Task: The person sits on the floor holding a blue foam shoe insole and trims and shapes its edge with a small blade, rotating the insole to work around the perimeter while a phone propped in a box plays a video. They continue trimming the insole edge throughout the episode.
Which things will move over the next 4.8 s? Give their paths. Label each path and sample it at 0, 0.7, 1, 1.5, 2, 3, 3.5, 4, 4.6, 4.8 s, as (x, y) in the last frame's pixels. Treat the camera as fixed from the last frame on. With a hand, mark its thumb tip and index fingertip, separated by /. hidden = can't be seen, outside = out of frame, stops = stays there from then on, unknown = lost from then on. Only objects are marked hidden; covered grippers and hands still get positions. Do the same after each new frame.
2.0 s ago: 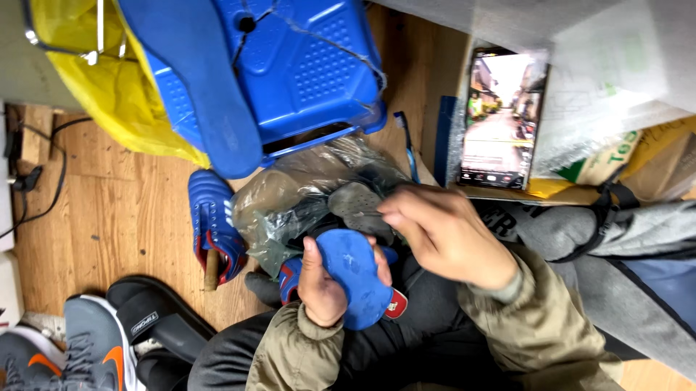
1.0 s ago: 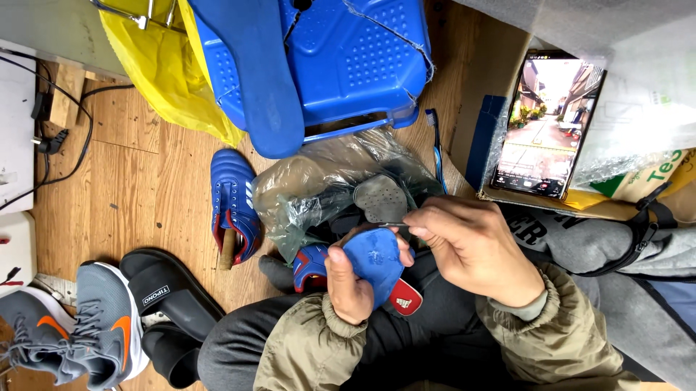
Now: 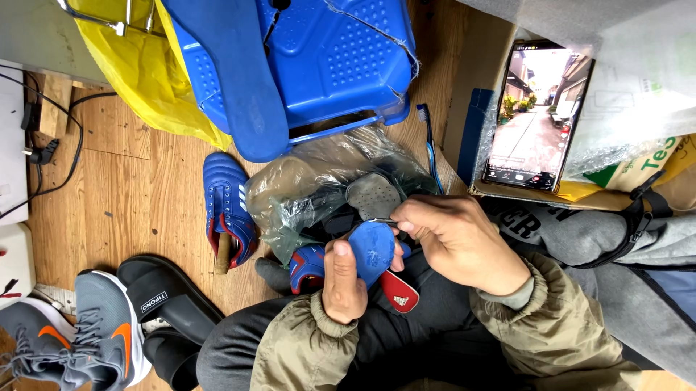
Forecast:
blue foam insole: (371, 253) (374, 257) (374, 260) (349, 266) (355, 264) (355, 262) (359, 258) (363, 265) (410, 362) (419, 380)
small blade with wooden handle: (391, 222) (392, 227) (391, 229) (402, 217) (389, 224) (384, 223) (385, 221) (377, 224) (430, 317) (436, 332)
left hand: (335, 245)/(393, 234) (336, 241)/(395, 247) (333, 242)/(394, 247) (299, 244)/(365, 235) (310, 243)/(374, 243) (306, 245)/(371, 239) (315, 241)/(379, 238) (320, 246)/(383, 245) (373, 346)/(428, 351) (386, 367)/(433, 372)
right hand: (408, 222)/(399, 224) (414, 227)/(400, 229) (424, 230)/(409, 231) (413, 215)/(406, 213) (406, 225)/(399, 221) (402, 226)/(388, 219) (395, 220)/(389, 220) (382, 226)/(379, 233) (440, 316)/(434, 322) (444, 334)/(442, 342)

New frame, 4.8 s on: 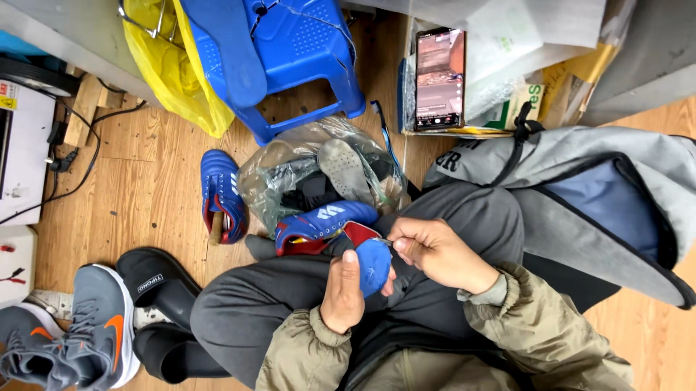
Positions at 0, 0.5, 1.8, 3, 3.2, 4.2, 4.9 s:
blue foam insole: (373, 268) (374, 285) (424, 326) (363, 274) (359, 276) (362, 277) (365, 269)
small blade with wooden handle: (388, 242) (396, 260) (438, 313) (402, 246) (397, 241) (406, 231) (412, 251)
left hand: (345, 249)/(388, 272) (343, 265)/(392, 282) (413, 330)/(431, 312) (330, 245)/(379, 246) (321, 245)/(374, 251) (318, 246)/(377, 254) (331, 254)/(374, 244)
right hand: (394, 242)/(394, 251) (403, 258)/(400, 261) (440, 313)/(447, 310) (372, 246)/(372, 236) (371, 237)/(370, 242) (377, 233)/(370, 238) (382, 246)/(380, 238)

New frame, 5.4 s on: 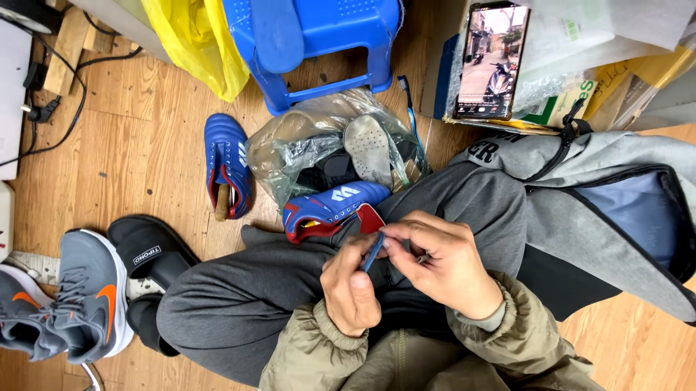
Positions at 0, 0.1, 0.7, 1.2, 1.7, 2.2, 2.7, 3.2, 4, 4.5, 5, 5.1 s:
blue foam insole: (373, 253) (377, 257) (378, 261) (367, 281) (364, 257) (369, 249) (369, 267) (402, 256) (408, 249) stops
small blade with wooden handle: (420, 257) (426, 250) (428, 243) (431, 237) (382, 253) (382, 229) (384, 256) (426, 277) (422, 278) (424, 281) stops
left hand: (363, 267)/(377, 236) (369, 273)/(381, 238) (358, 264)/(386, 247) (317, 237)/(379, 238) (305, 243)/(355, 206) (359, 247)/(362, 218) (350, 260)/(368, 235) (376, 306)/(386, 242) (385, 299)/(387, 239) (382, 303)/(386, 243) stops
right hand: (388, 244)/(387, 231) (393, 245)/(391, 233) (411, 235)/(414, 231) (390, 259)/(399, 201) (385, 253)/(389, 240) (385, 235)/(389, 226) (387, 262)/(389, 253) (390, 286)/(385, 263) (389, 288)/(380, 264) stops

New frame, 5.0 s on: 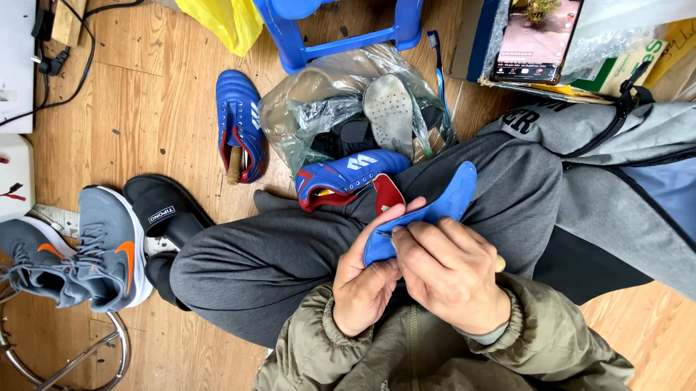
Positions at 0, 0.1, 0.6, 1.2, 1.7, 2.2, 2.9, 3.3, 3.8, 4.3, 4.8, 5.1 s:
blue foam insole: (426, 217) (429, 216) (431, 207) (430, 201) (433, 200) (435, 192) (435, 193) (434, 192) (433, 191) (431, 194) stops
small blade with wooden handle: (442, 249) (441, 249) (439, 245) (440, 238) (443, 235) (443, 234) (442, 236) (442, 238) (442, 241) (444, 244) (446, 242) (450, 241)
left hand: (397, 266)/(403, 207) (396, 264)/(401, 206) (396, 257)/(402, 201) (396, 252)/(401, 197) (400, 248)/(405, 197) (401, 245)/(405, 192) (398, 244)/(402, 193) (396, 241)/(400, 193) (392, 238)/(400, 193) (393, 242)/(401, 197) stops
right hand: (403, 250)/(396, 231) (401, 251)/(395, 232) (401, 246)/(393, 229) (401, 246)/(396, 226) (405, 244)/(398, 224) (404, 238)/(401, 220) stops

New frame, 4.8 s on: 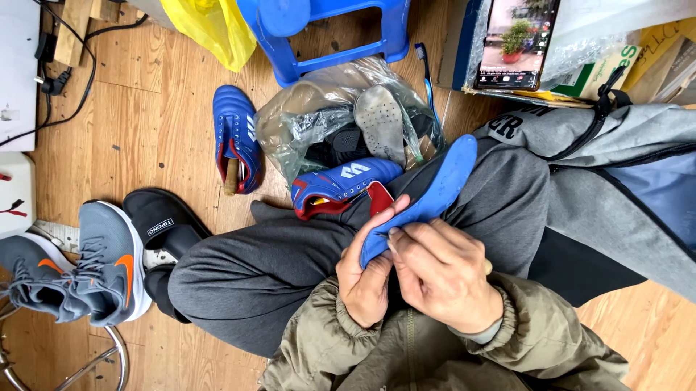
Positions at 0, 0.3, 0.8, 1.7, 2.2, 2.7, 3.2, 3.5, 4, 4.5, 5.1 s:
blue foam insole: (425, 206) (422, 208) (430, 205) (431, 210) (434, 214) (431, 217) (434, 217) (432, 219) (434, 220) (429, 223) (434, 213)
small blade with wooden handle: (433, 251) (436, 250) (435, 252) (445, 246) (438, 249) (444, 247) (446, 248) (449, 244) (441, 252) (450, 248) (451, 244)
left hand: (385, 251)/(393, 209) (384, 250)/(393, 209) (386, 249)/(400, 208) (388, 253)/(406, 209) (386, 251)/(408, 209) (385, 253)/(408, 210) (386, 254)/(409, 212) (385, 255)/(408, 212) (386, 252)/(411, 215) (386, 249)/(413, 214) (391, 247)/(417, 207)
right hand: (393, 245)/(393, 234) (394, 244)/(396, 234) (394, 247)/(394, 235) (405, 246)/(401, 233) (399, 249)/(395, 237) (406, 247)/(399, 234) (407, 247)/(403, 233) (410, 246)/(402, 230) (404, 251)/(399, 236) (412, 243)/(407, 234) (413, 232)/(412, 226)

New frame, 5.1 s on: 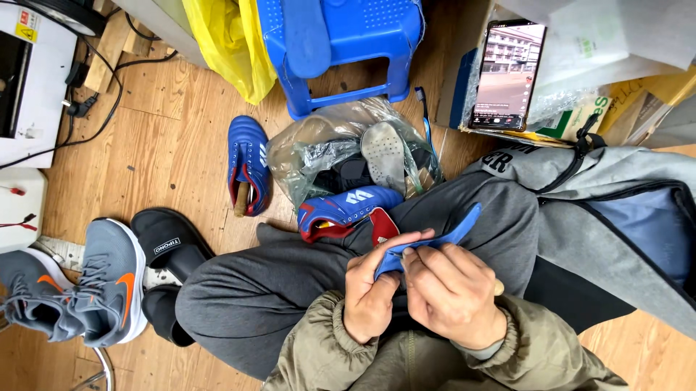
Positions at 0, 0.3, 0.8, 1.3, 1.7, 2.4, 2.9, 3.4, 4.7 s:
blue foam insole: (431, 242) (427, 244) (430, 243) (432, 243) (433, 246) (432, 249) (433, 247) (436, 243) (483, 289)
small blade with wooden handle: (447, 270) (443, 272) (441, 276) (443, 277) (439, 283) (440, 283) (449, 281) (443, 280) (501, 360)
left hand: (391, 273)/(416, 236) (386, 271)/(408, 234) (386, 274)/(407, 235) (386, 275)/(408, 238) (386, 275)/(409, 240) (384, 278)/(411, 243) (385, 277)/(411, 243) (385, 273)/(412, 239) (417, 326)/(440, 284)
right hand: (412, 259)/(412, 254) (408, 258)/(410, 253) (404, 263)/(402, 254) (405, 264)/(407, 256) (402, 271)/(404, 262) (404, 276)/(404, 267) (408, 269)/(412, 263) (404, 272)/(403, 264) (445, 335)/(449, 333)

